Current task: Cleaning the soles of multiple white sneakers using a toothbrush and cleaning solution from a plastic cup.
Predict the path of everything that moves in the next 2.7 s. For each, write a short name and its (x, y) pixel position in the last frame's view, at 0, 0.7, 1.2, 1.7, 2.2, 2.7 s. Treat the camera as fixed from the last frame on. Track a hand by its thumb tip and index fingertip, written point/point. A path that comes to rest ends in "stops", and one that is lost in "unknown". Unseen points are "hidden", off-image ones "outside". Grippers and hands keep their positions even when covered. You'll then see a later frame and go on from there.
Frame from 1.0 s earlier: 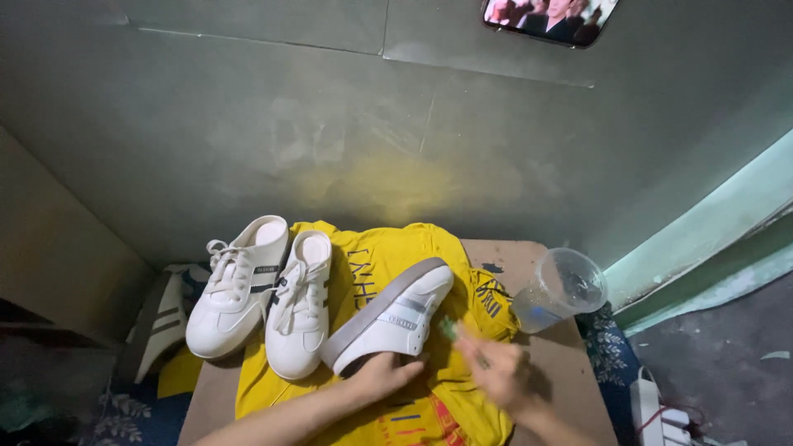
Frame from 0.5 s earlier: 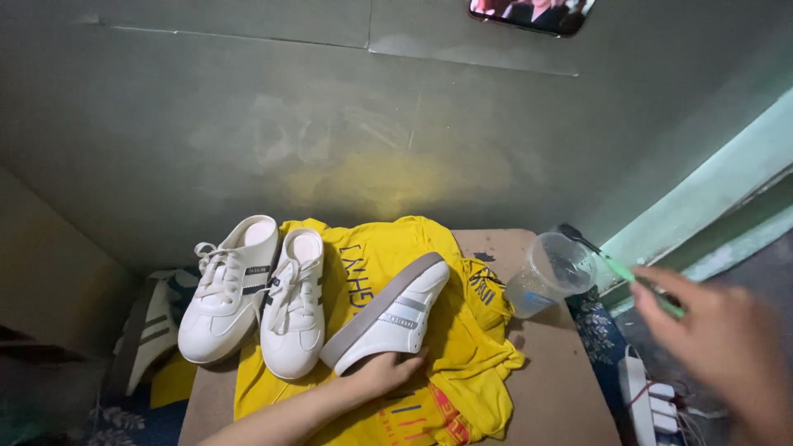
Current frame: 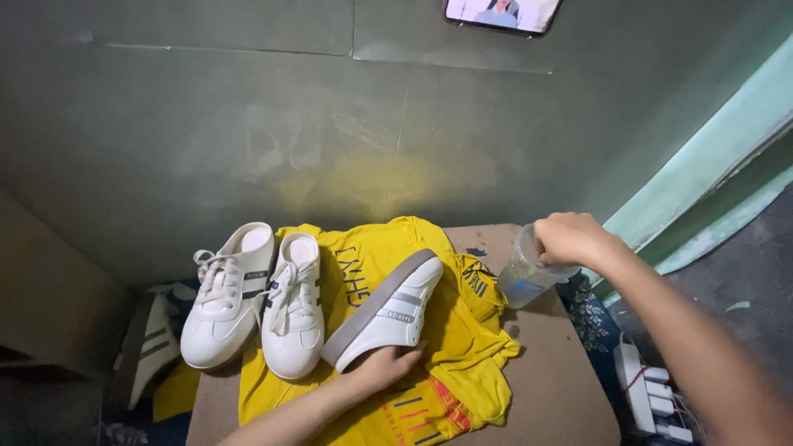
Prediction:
green toothbrush with black head: (535, 261) (587, 288) (449, 287) (424, 316) (450, 295) (443, 306)
right hand: (546, 263)/(547, 261) (612, 315)/(607, 302) (456, 309)/(450, 313) (446, 330)/(436, 328) (455, 315)/(448, 324) (454, 326)/(446, 330)

